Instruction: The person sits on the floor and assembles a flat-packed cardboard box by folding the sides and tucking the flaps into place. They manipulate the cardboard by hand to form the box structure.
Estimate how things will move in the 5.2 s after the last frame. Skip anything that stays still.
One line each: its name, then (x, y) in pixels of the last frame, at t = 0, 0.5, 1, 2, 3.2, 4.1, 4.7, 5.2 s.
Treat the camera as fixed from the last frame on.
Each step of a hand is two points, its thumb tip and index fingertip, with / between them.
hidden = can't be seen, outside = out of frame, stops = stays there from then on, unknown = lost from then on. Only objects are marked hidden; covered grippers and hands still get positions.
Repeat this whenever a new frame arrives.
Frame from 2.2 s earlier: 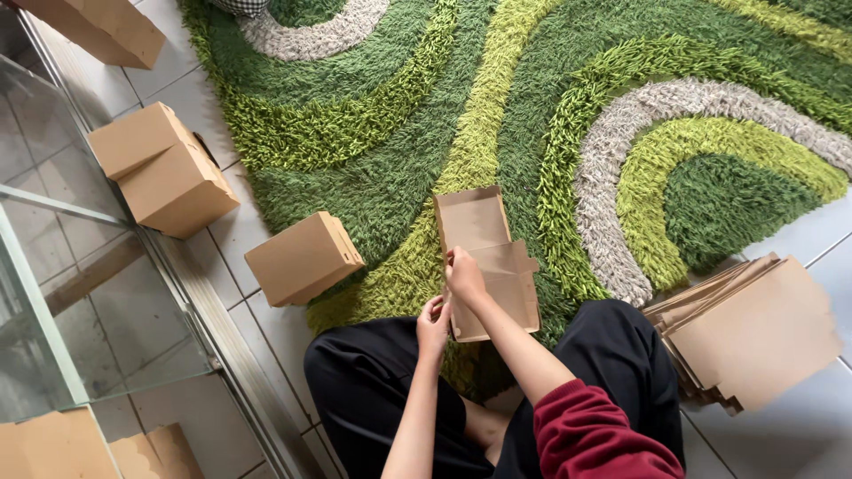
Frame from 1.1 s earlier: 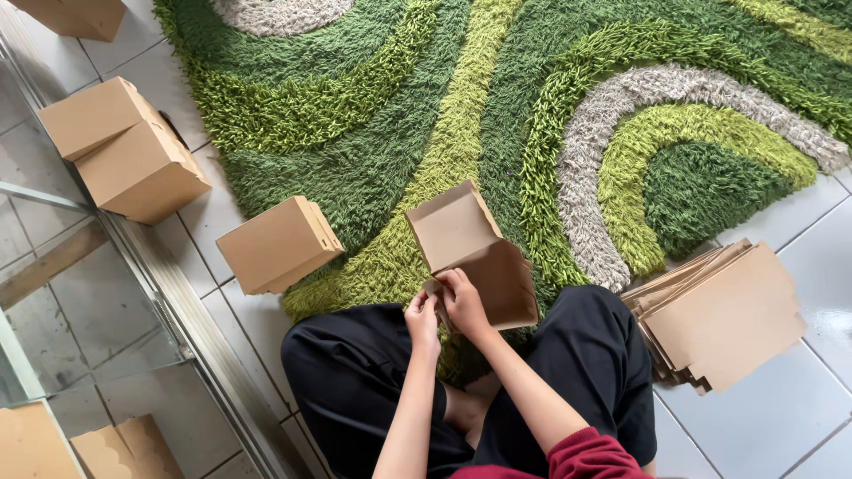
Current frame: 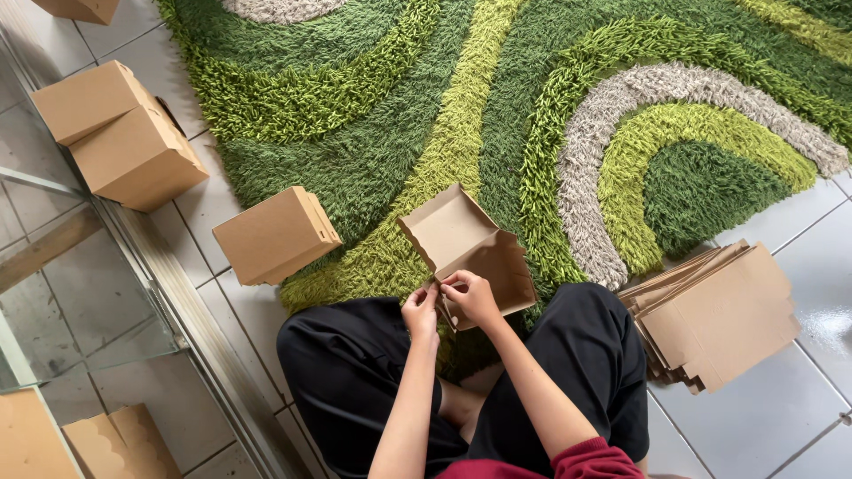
right hand: (441, 289)/(441, 284) (442, 291)/(443, 286) (442, 296)/(445, 289) (443, 298)/(447, 297) (445, 286)/(447, 285) (432, 282)/(437, 279) (446, 275)/(444, 274) (522, 284)/(531, 265)

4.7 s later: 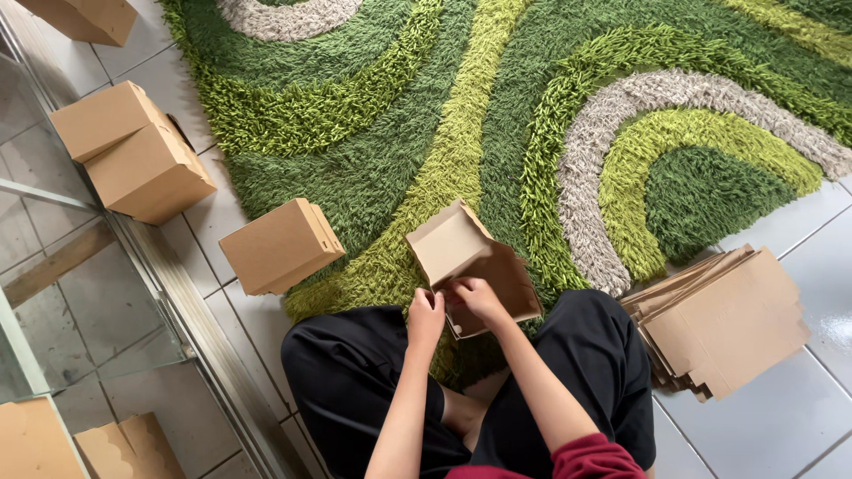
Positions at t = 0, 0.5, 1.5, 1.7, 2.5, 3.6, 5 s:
brown folding cardboard box: (473, 267) (473, 270) (465, 275) (465, 276) (466, 275) (468, 281) (457, 277)
left hand: (439, 293)/(432, 298) (438, 293)/(439, 305) (425, 293)/(424, 300) (424, 294)/(422, 299) (443, 324)/(423, 302) (502, 297)/(509, 274) (490, 286)/(488, 280)
right hand: (448, 282)/(446, 281) (523, 290)/(532, 271) (521, 303)/(515, 290) (519, 306)/(515, 292) (519, 309)/(516, 297) (505, 302)/(523, 285) (510, 297)/(511, 293)

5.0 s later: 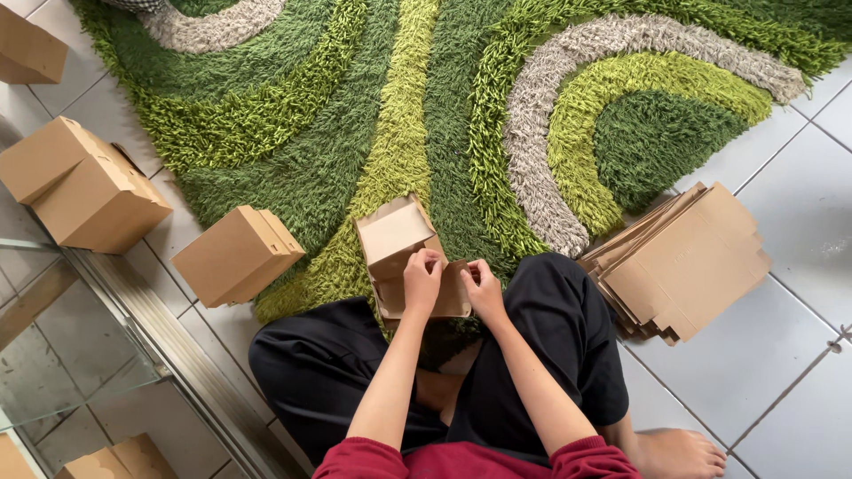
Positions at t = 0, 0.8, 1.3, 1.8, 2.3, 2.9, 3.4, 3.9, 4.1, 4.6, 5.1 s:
brown folding cardboard box: (406, 259) (405, 262) (413, 258) (419, 261) (415, 265) (409, 269) (410, 264) (414, 257) (414, 259) (418, 241) (417, 247)
left hand: (439, 263)/(437, 258) (444, 262)/(434, 263) (449, 262)/(443, 263) (451, 278)/(452, 274) (444, 262)/(445, 267) (442, 281)/(440, 280) (444, 281)/(442, 280) (449, 279)/(448, 280) (449, 280)/(448, 282) (450, 269)/(446, 270) (443, 256)/(442, 251)

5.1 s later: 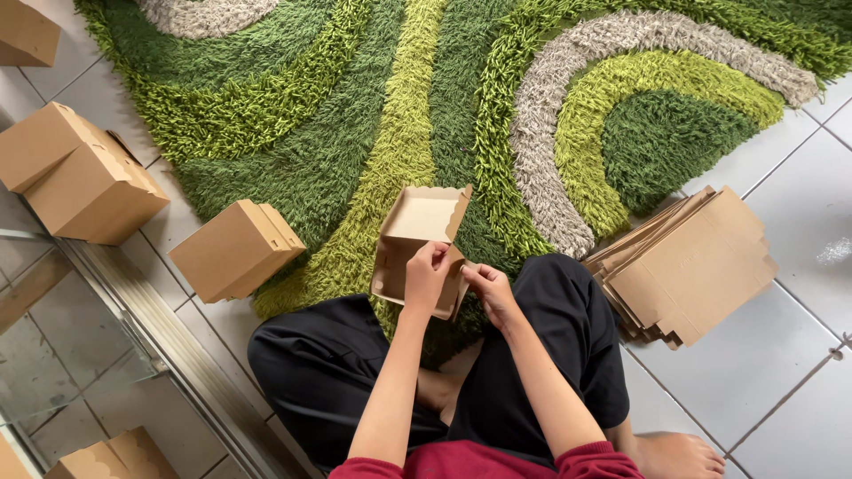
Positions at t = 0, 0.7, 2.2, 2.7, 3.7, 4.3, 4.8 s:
left hand: (448, 257)/(446, 252) (452, 277)/(451, 275) stops

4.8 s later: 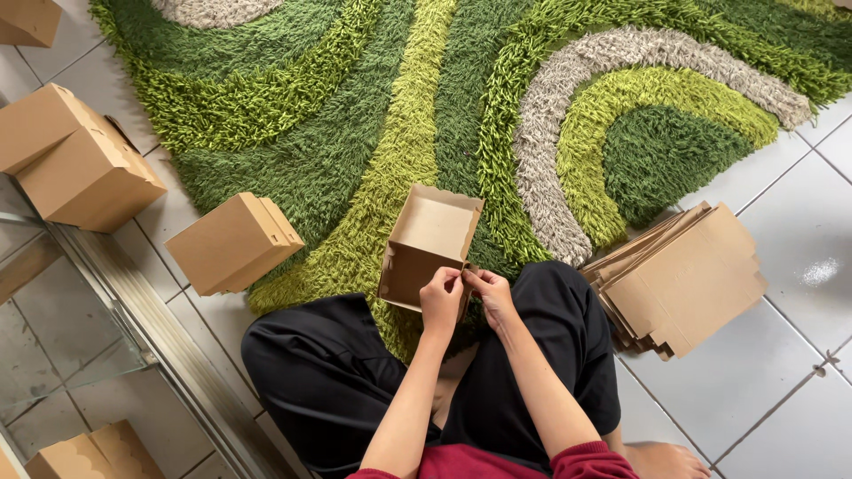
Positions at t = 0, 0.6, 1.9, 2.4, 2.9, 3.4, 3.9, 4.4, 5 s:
left hand: (458, 279)/(458, 276) (458, 281)/(457, 277) (457, 276)/(455, 276) (464, 279)/(459, 278) (458, 276)/(454, 274) (458, 279)/(455, 278) (459, 274)/(456, 277) (456, 272)/(453, 274) (444, 267)/(441, 264)

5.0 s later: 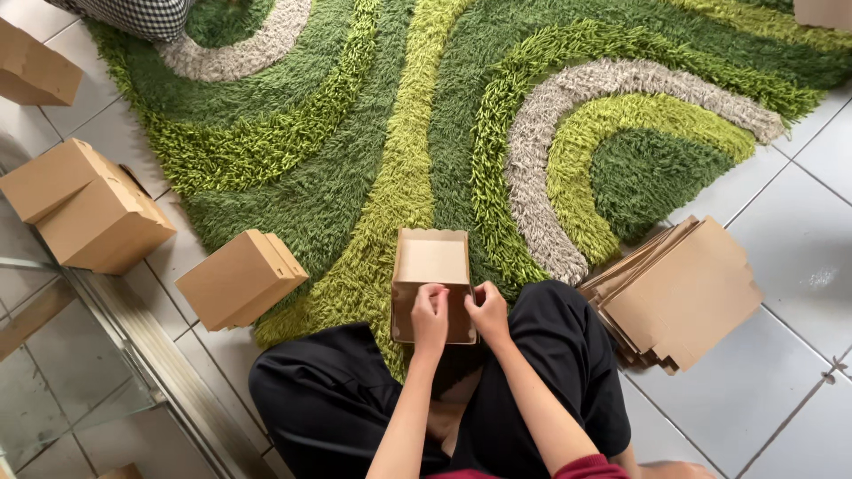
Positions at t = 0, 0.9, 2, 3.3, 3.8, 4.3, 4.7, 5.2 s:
brown folding cardboard box: (433, 285) (428, 295) (427, 291) (435, 314) (432, 317) stops
left hand: (444, 291)/(441, 287) (411, 343)/(389, 319) (401, 349)/(391, 319) (381, 316)/(384, 292) (386, 321)/(377, 316) (398, 341)/(386, 335) (405, 353)/(386, 340) (410, 351)/(391, 341)
right hand: (467, 298)/(475, 294) (457, 300)/(473, 281) (462, 276)/(464, 256) (464, 293)/(463, 285) (485, 302)/(461, 290) (471, 326)/(488, 301) (467, 310)/(479, 290) (478, 309)/(481, 291)

